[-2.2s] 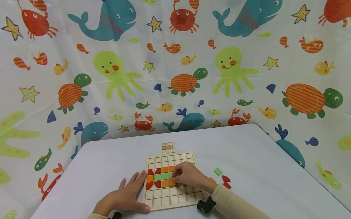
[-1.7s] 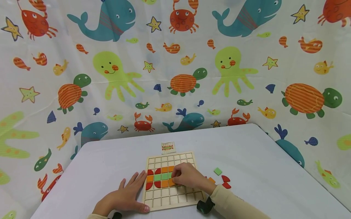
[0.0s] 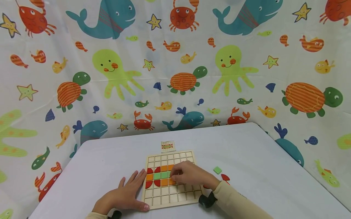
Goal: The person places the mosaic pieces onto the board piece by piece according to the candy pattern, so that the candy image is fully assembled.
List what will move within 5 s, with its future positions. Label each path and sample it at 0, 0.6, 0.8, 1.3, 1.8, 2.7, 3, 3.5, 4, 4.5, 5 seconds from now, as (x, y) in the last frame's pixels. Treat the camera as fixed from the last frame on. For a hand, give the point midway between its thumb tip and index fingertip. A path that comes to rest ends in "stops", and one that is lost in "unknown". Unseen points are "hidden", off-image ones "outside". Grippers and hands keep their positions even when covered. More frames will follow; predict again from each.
red quarter-circle tile: hidden (203, 179) (203, 179) (203, 179) (203, 179) (203, 179) (203, 179) (203, 179) (203, 178) (203, 177) (205, 163)
right hand: (168, 180) (184, 160) (188, 160) (203, 166) (211, 170) (206, 182) (206, 184) (206, 183) (200, 181) (199, 180) (198, 169)

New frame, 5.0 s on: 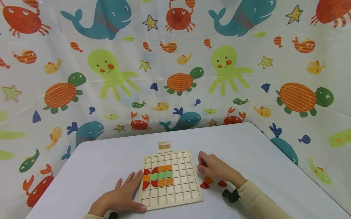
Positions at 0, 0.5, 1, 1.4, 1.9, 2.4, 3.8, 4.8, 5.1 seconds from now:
red quarter-circle tile: (202, 163) (177, 155) (177, 155) (178, 153) (178, 151) (177, 155) (175, 167) stops
right hand: (195, 169) (191, 162) (177, 153) (172, 157) (175, 156) (174, 156) (172, 167) (185, 159) (197, 161)

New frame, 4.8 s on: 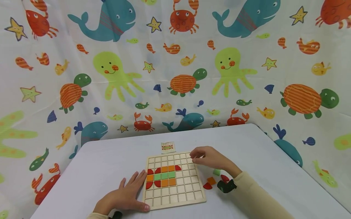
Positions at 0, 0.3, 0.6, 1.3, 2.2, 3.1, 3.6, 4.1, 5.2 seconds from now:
light green square tile: (217, 172) (217, 172) (217, 172) (213, 168) (189, 165) (180, 172) stops
right hand: (188, 159) (200, 161) (209, 168) (210, 171) (186, 162) (176, 171) (175, 172) (175, 174) (202, 172)

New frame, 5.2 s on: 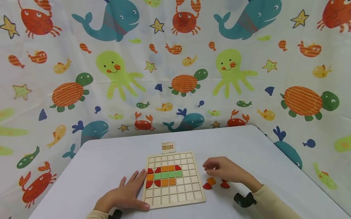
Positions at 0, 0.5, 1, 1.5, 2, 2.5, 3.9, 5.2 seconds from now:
red quarter-circle tile: (224, 180) (224, 180) (223, 178) (221, 177) (217, 173) (212, 177) (179, 181) (178, 182)
right hand: (202, 172) (222, 174) (222, 180) (218, 179) (212, 173) (208, 174) (176, 180) (182, 175)

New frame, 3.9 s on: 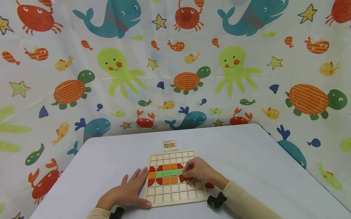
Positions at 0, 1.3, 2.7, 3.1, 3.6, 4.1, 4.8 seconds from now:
red quarter-circle tile: (209, 186) (209, 186) (209, 180) (206, 168) (194, 159) (187, 159) (187, 164)
right hand: (179, 176) (185, 172) (205, 182) (199, 168) (190, 158) (183, 157) (184, 163)

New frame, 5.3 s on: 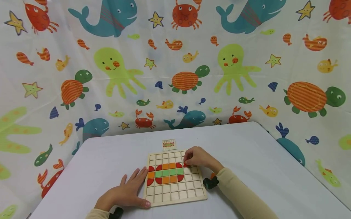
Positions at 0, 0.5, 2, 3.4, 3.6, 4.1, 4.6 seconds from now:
orange square tile: (213, 176) (213, 176) (213, 176) (215, 175) (215, 172) (201, 167) (190, 165)
right hand: (182, 163) (181, 165) (201, 167) (211, 177) (210, 174) (197, 166) (187, 164)

